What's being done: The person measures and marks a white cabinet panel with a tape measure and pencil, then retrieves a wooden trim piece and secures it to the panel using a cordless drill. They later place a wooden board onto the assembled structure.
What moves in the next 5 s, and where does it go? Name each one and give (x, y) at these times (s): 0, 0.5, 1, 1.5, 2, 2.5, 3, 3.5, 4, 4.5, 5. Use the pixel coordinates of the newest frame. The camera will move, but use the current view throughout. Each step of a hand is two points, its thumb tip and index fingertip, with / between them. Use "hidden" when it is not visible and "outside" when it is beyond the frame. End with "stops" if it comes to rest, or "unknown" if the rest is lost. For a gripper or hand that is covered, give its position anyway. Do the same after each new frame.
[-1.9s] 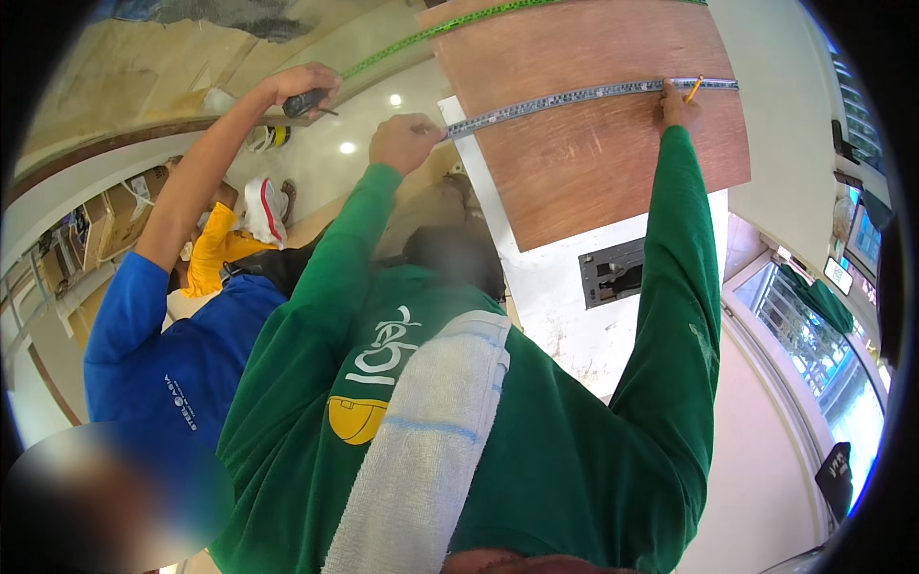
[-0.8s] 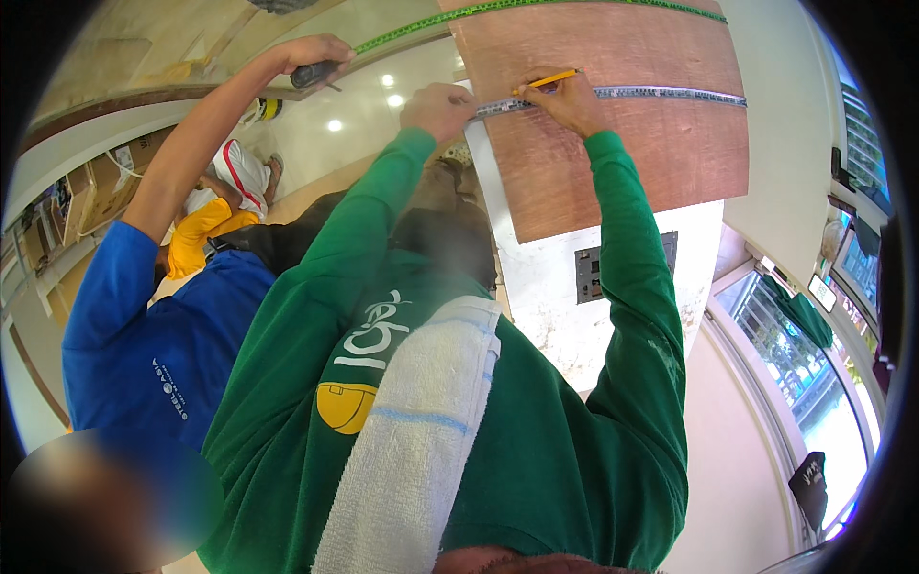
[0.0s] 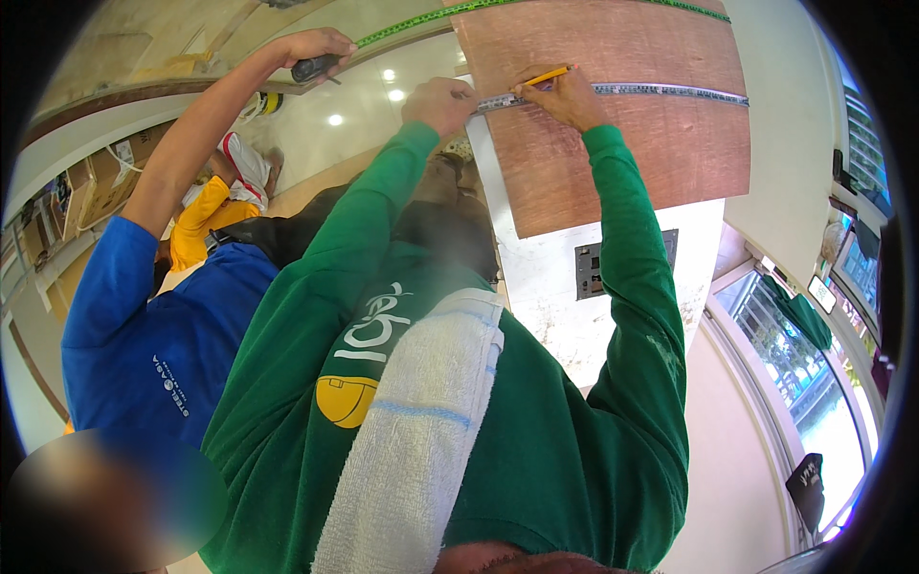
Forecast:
tape measure with silver blade and black case: (610, 89) (611, 88) (596, 89) (600, 88) (594, 86) (559, 85) (598, 94) (644, 264) (664, 301) (683, 296) (671, 278)
yellow pencil: (544, 77) (543, 78) (594, 137) (575, 246) (566, 274) (554, 320) (557, 326) (573, 370) (658, 355) (656, 364) (653, 368)
left hand: (476, 103)/(473, 100) (475, 103)/(472, 101) (475, 103)/(473, 102) (475, 103)/(471, 100) (469, 101)/(466, 98) (469, 96)/(463, 95) (495, 95)/(495, 94) (637, 187)/(632, 178) (667, 214)/(661, 200) (695, 225)/(694, 215) (686, 218)/(684, 206)
right hand: (516, 90)/(519, 82) (517, 92)/(519, 83) (566, 124)/(563, 119) (569, 230)/(543, 246) (560, 264)/(537, 271) (550, 308)/(529, 304) (556, 318)/(537, 309) (579, 365)/(575, 350) (666, 342)/(659, 335) (661, 356)/(658, 357) (654, 355)/(651, 355)

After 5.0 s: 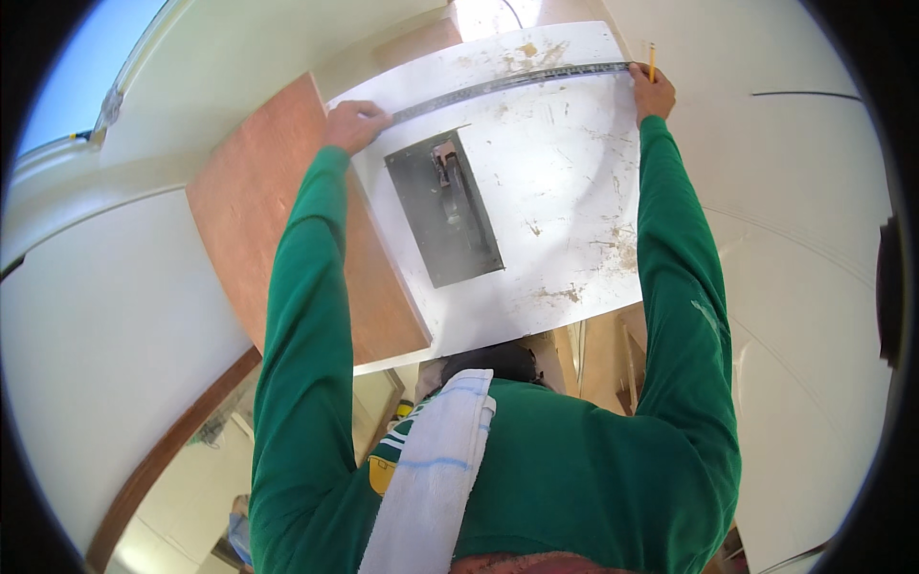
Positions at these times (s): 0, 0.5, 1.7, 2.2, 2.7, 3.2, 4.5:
yellow pencil: (652, 63) (656, 68) (569, 53) stops
left hand: (389, 119)/(380, 120) (403, 116)/(390, 114) (423, 113)/(405, 113) (426, 110)/(407, 110) stops
right hand: (630, 66)/(634, 67) (634, 68)/(636, 62) (560, 70)/(564, 67) stops

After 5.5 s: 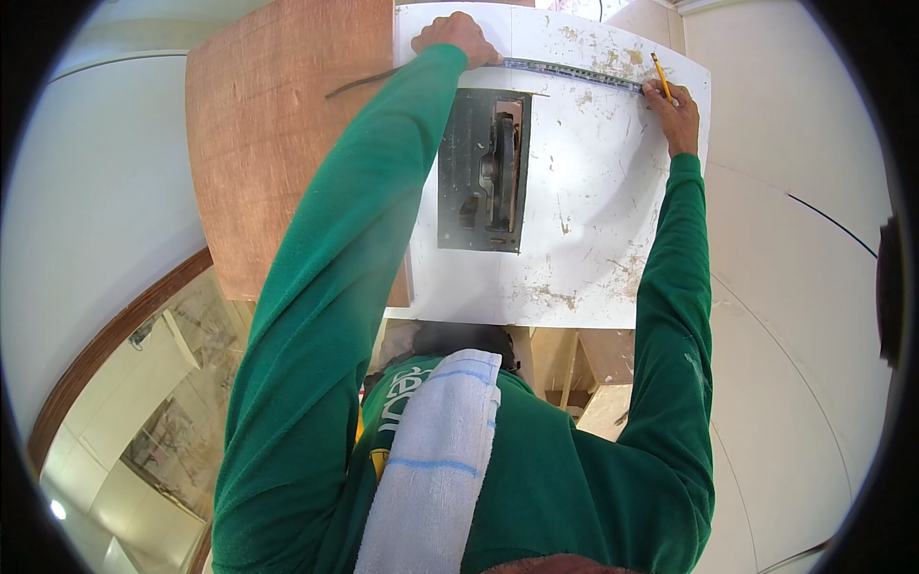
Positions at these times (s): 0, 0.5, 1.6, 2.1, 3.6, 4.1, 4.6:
yellow pencil: (661, 76) (661, 76) (679, 113) (677, 110) (680, 117) (670, 106) (676, 100)
left hand: (496, 59)/(476, 47) (497, 61)/(474, 46) (488, 61)/(465, 55) (488, 62)/(463, 57) stops

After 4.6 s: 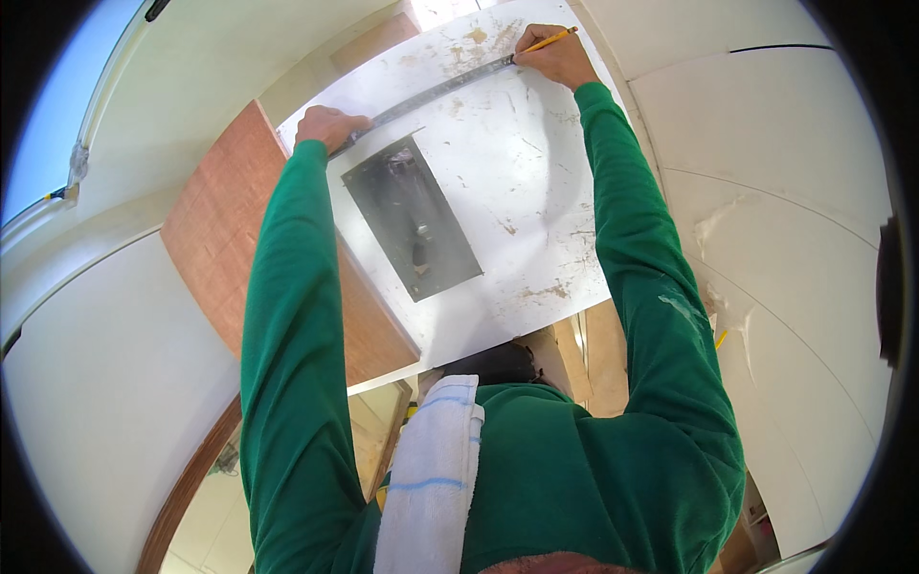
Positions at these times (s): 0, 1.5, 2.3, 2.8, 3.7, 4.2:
tape measure with silver blade and black case: (428, 95) (436, 95) (396, 92) (496, 270) (532, 300) (534, 300)
yellow pencil: (547, 42) (554, 37) (642, 135) (654, 269) (626, 273) (628, 272)
left hand: (368, 125)/(348, 131) (372, 125)/(343, 121) (353, 120)/(342, 129) (434, 307)/(419, 310) (483, 320)/(463, 321) (485, 319)/(465, 320)
right hand: (519, 58)/(522, 55) (523, 57)/(528, 54) (604, 115)/(609, 117) (648, 248)/(628, 265) (600, 279)/(604, 276) (602, 278)/(605, 276)

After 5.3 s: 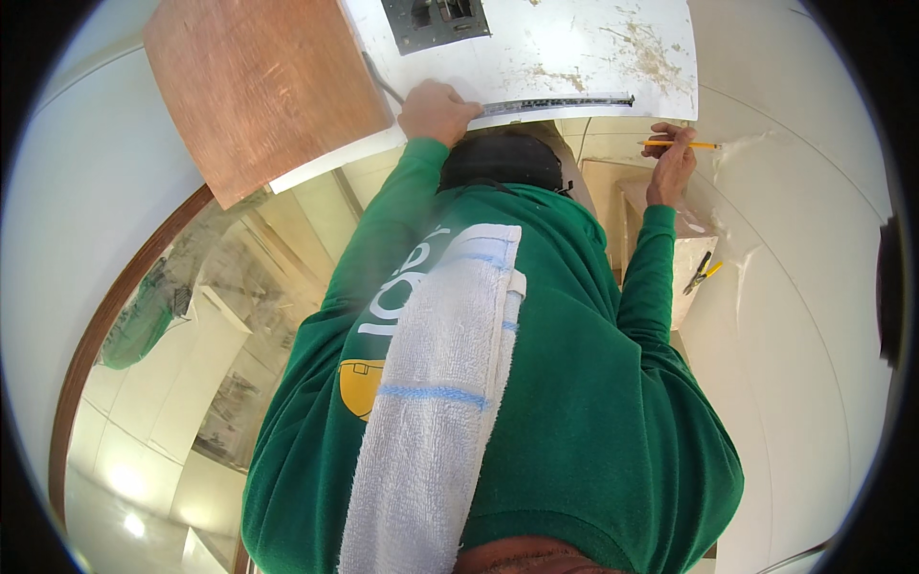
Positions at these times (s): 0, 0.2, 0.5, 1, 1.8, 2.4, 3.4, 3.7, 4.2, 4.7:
tape measure with silver blade and black case: (546, 103) (545, 104) (545, 104) (538, 104) (532, 104) (534, 103) (380, 105) (264, 95) (267, 123) hidden
yellow pencil: (681, 143) (678, 145) (673, 144) (649, 133) (643, 133) (644, 132) (667, 87) (556, 110) (618, 179) (590, 310)
left hand: (481, 108)/(456, 109) (480, 109)/(455, 109) (476, 110)/(452, 110) (465, 108)/(440, 110) (463, 108)/(438, 110) (465, 107)/(439, 108) (368, 82)/(368, 96) (275, 78)/(274, 83) (334, 64)/(328, 46) (616, 318)/(622, 309)
right hand: (691, 129)/(653, 129) (682, 127)/(650, 130) (654, 125)/(653, 120) (630, 113)/(634, 108) (628, 111)/(631, 107) (630, 111)/(630, 107) (657, 115)/(662, 102) (582, 95)/(566, 74) (599, 211)/(614, 178) (575, 319)/(573, 304)

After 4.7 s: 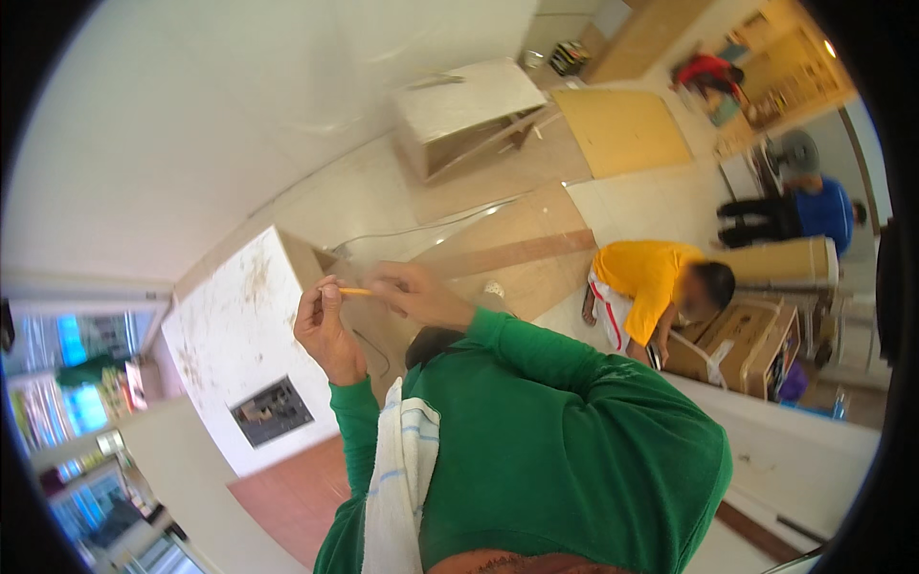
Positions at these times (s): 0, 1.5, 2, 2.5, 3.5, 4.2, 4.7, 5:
yellow pencil: (352, 291) (843, 150) hidden hidden hidden hidden hidden hidden
left hand: (329, 283)/(330, 274) (500, 171)/(506, 174) (520, 148)/(523, 155) (595, 121)/(596, 121) (631, 124)/(633, 126) (668, 153)/(666, 155) (703, 181)/(701, 183) (708, 180)/(706, 182)
right hand: (378, 289)/(373, 294) (845, 149)/(848, 144) unknown

